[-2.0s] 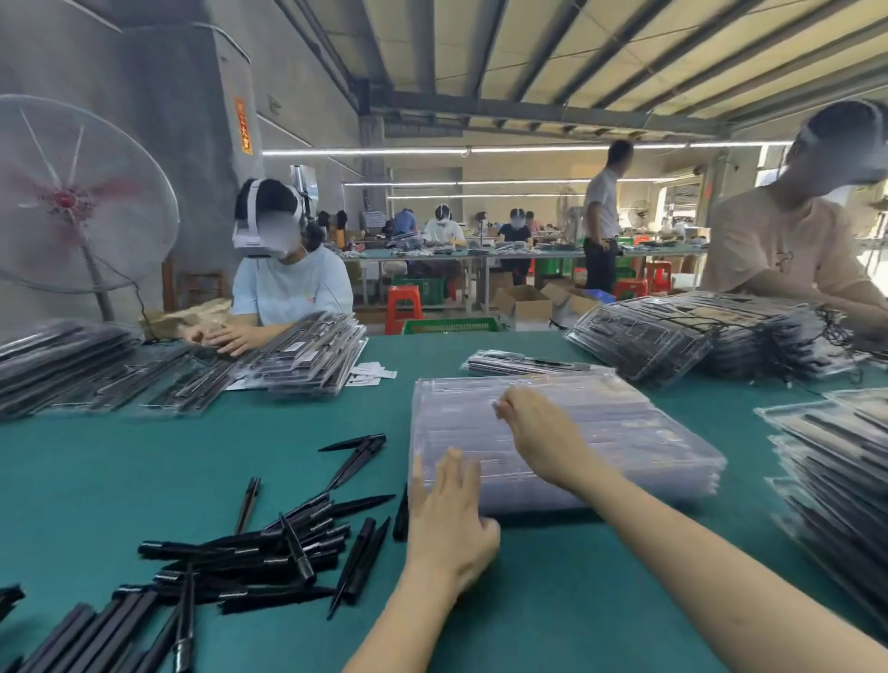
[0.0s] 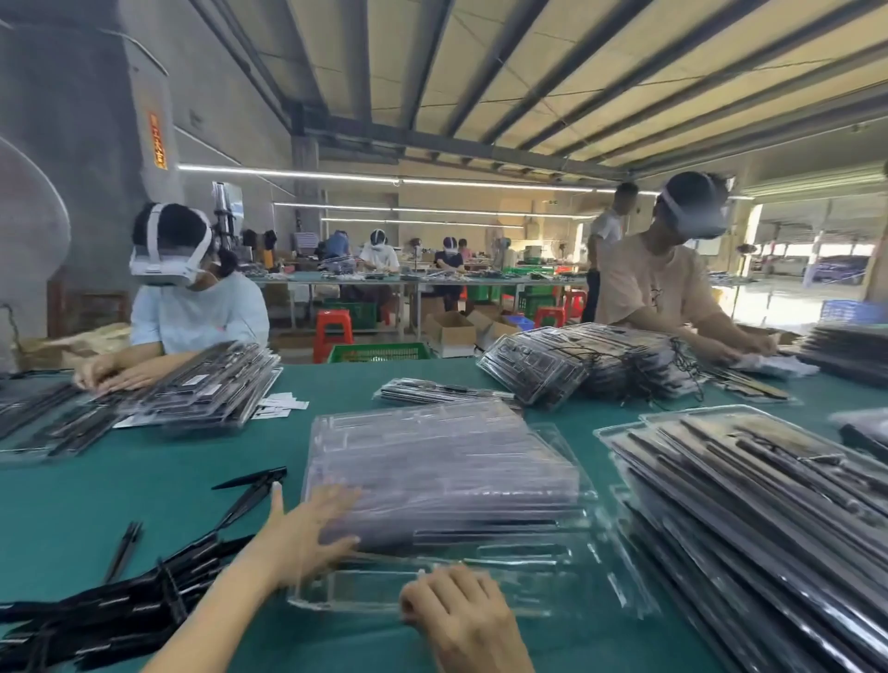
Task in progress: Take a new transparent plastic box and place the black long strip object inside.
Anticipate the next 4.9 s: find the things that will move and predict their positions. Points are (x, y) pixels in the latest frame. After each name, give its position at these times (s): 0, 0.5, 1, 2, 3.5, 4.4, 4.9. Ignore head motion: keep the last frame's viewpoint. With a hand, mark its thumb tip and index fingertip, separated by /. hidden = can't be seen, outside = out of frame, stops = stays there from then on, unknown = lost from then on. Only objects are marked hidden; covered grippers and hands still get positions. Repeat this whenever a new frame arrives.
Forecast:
transparent plastic clamshell box: (465, 534) (393, 626) outside outside outside stops
left hand: (364, 531)/(360, 477) (291, 585)/(297, 508) outside outside outside outside outside
right hand: (407, 577)/(421, 611) outside outside outside/(355, 647) outside outside outside

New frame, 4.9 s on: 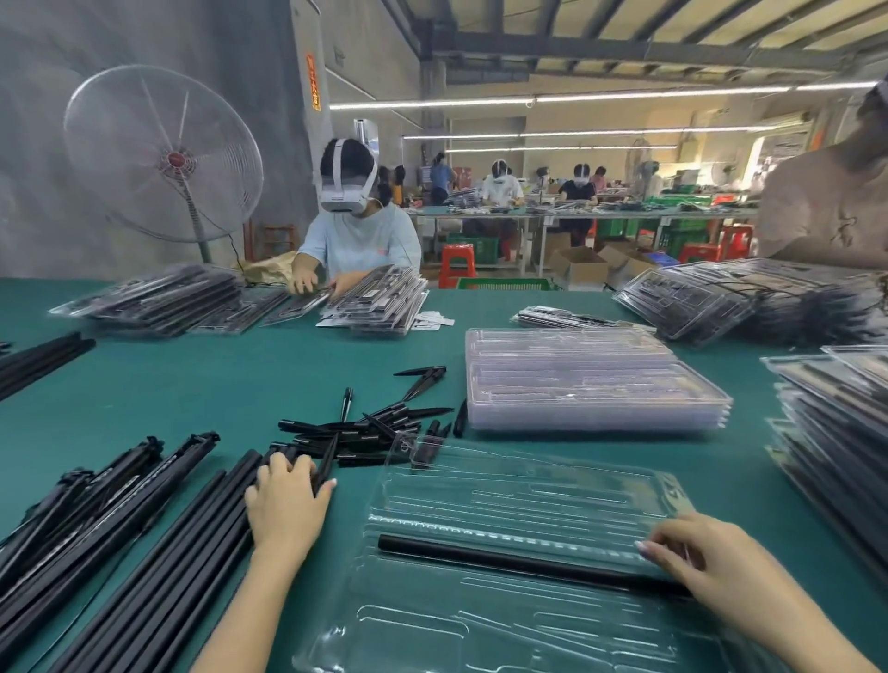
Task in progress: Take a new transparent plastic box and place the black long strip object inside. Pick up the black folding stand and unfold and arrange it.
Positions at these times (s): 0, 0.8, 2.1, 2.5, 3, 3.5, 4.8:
short black pointed stake: (326, 461) (598, 551) (639, 645) (604, 632) stops
black folding stand: (90, 520) (90, 520) (90, 520) (90, 520) outside outside hidden
left hand: (333, 472)/(312, 467) (607, 526)/(603, 498) (646, 648)/(649, 585) (388, 497)/(403, 485) (131, 529)/(103, 508) (64, 456)/(54, 482) (7, 671)/(44, 587)
right hand: (633, 549)/(652, 570) (603, 628)/(604, 621) (635, 542)/(628, 542) (565, 567)/(553, 570) (484, 605)/(475, 607) (177, 538)/(196, 487) unknown

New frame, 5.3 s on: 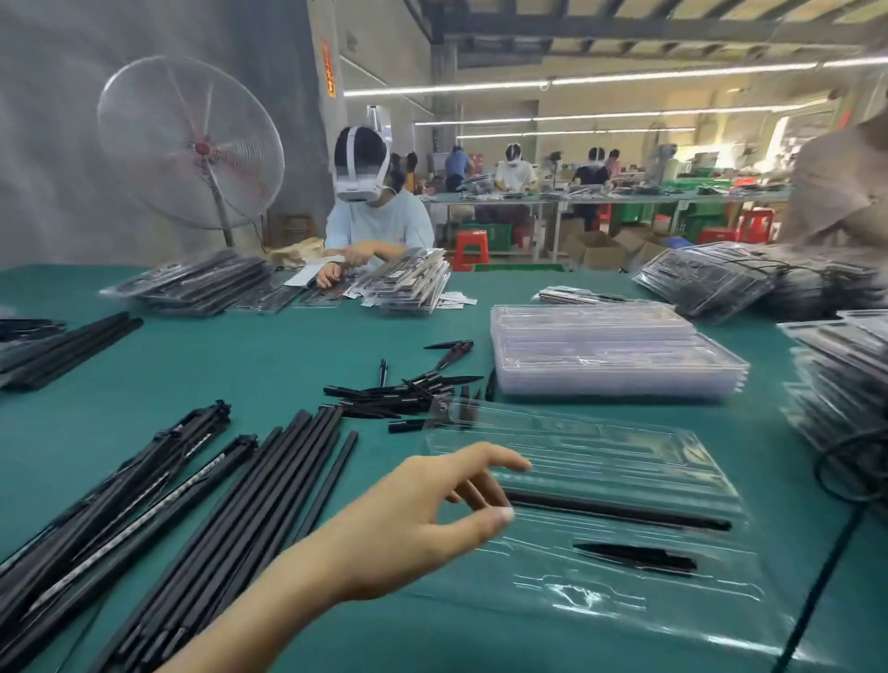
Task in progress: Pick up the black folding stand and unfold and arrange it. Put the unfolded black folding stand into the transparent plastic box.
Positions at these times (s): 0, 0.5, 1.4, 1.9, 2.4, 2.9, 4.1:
black folding stand: hidden (606, 365) (580, 496) (587, 499) (594, 491) (585, 466) (560, 499)
black cable with inline controller: hidden (851, 589) hidden hidden (769, 596) (734, 586) (734, 586)
left hand: (512, 508)/(535, 465) (476, 345)/(486, 349) (464, 477)/(431, 459) (456, 491)/(456, 479) (445, 482)/(451, 474) (464, 506)/(455, 480) (442, 520)/(425, 513)

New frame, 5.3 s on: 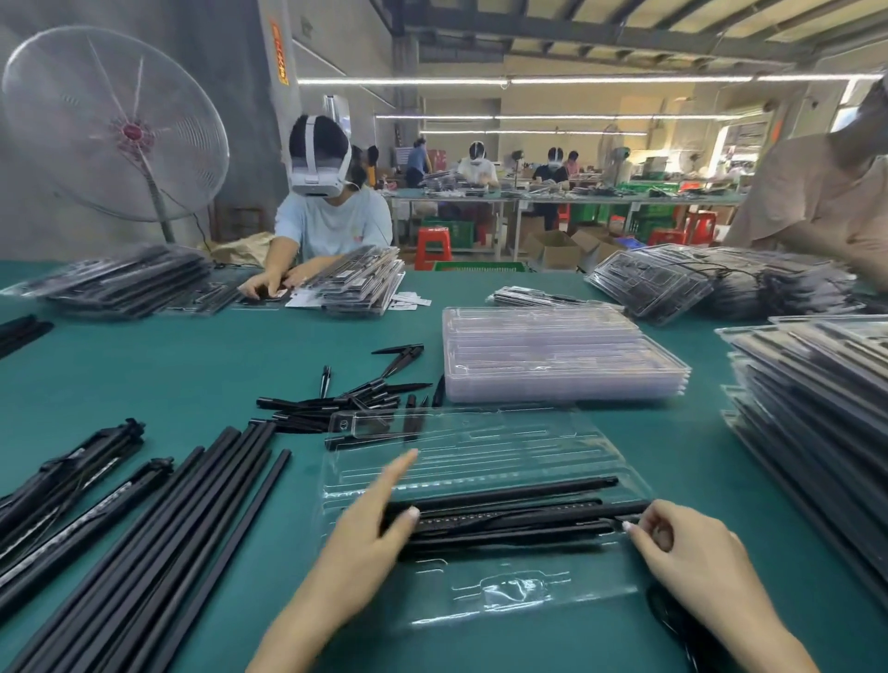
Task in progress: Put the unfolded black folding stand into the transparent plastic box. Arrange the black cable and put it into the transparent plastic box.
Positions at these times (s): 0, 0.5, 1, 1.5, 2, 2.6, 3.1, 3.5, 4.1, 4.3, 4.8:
black folding stand: (506, 525) (499, 526) (501, 524) (504, 530) (505, 533) (503, 533) (503, 534) (502, 534) (459, 494) (477, 511) (468, 514)
black cable with inline controller: (677, 617) (677, 617) (677, 617) (677, 617) (677, 617) (677, 617) (730, 572) (800, 512) (831, 591) (821, 613) (843, 580)
left hand: (420, 504)/(425, 445) (350, 543)/(357, 529) (348, 536)/(354, 520) (373, 552)/(362, 528) (363, 554)/(340, 545) unknown
right hand: (625, 521)/(647, 545) (415, 548)/(416, 498) (345, 554)/(344, 522) (357, 540)/(353, 521) (355, 522)/(343, 520) unknown

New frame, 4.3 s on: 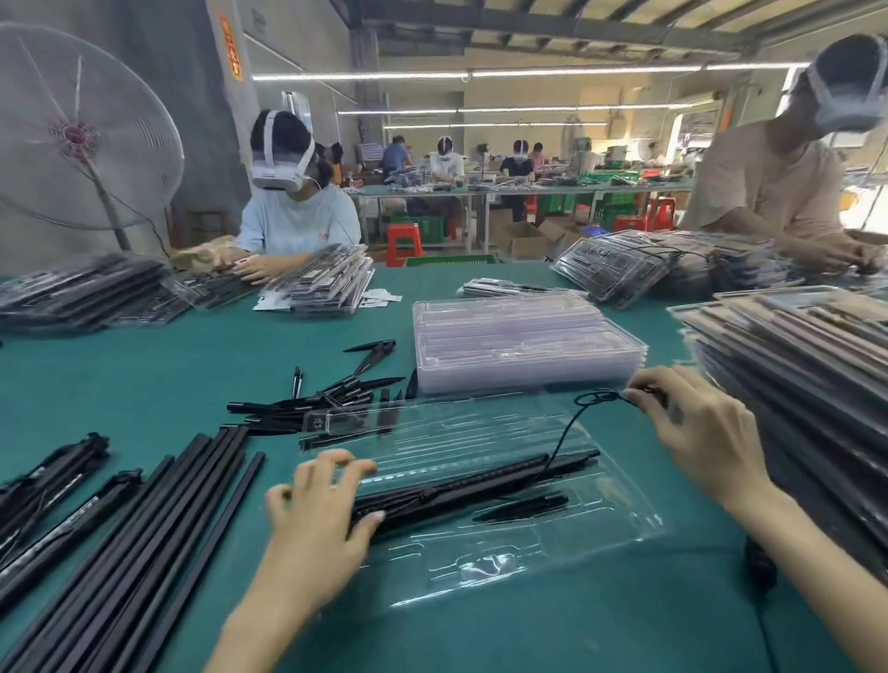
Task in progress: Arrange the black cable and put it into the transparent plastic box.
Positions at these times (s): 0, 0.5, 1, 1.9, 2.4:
black folding stand: (451, 494) (442, 501) (443, 509) (451, 515) (453, 518)
black cable with inline controller: (759, 555) (780, 525) (748, 498) (636, 431) (639, 435)
left hand: (385, 497)/(380, 453) (456, 482)/(445, 478) (459, 515)/(455, 509) (455, 510)/(458, 509) (458, 516)/(459, 518)
right hand: (626, 393)/(637, 389) (659, 425)/(660, 423) (639, 412)/(641, 414) (654, 430)/(656, 429) (662, 433)/(658, 431)

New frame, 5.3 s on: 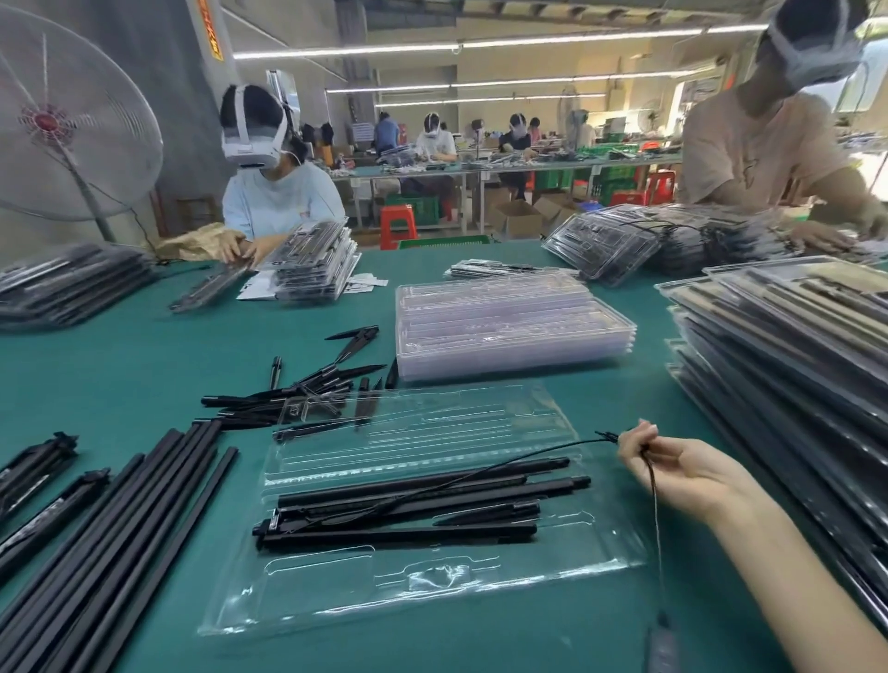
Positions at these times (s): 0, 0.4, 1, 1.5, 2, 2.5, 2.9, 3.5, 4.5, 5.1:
black cable with inline controller: hidden hidden (456, 546) (462, 546) (452, 573) (449, 575) (443, 576) (445, 576) (450, 573) (477, 573)

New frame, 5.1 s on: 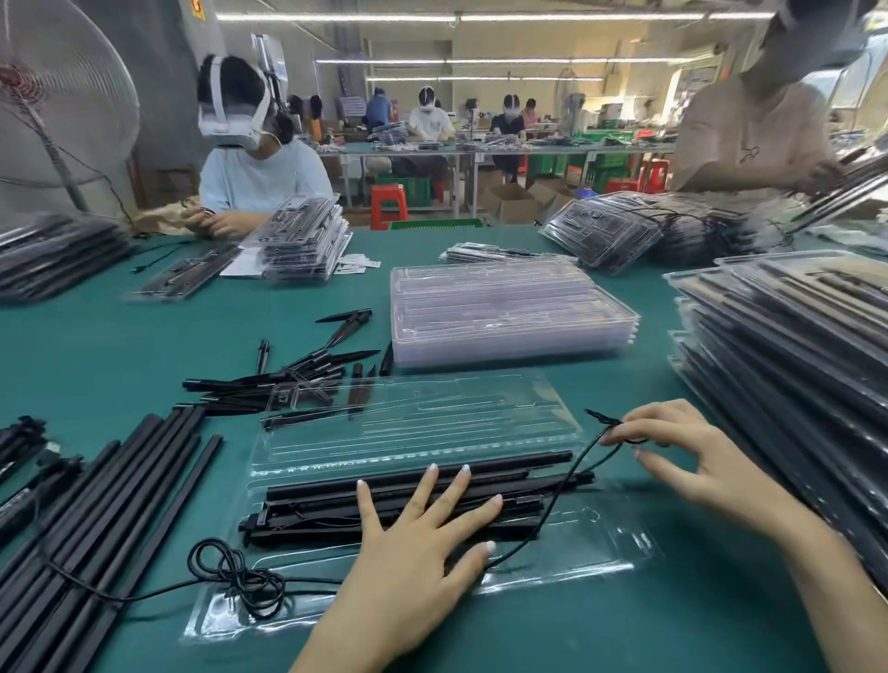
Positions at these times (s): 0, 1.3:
black cable with inline controller: (479, 570) (500, 559)
left hand: (492, 537)/(514, 499) (495, 536)/(530, 474)

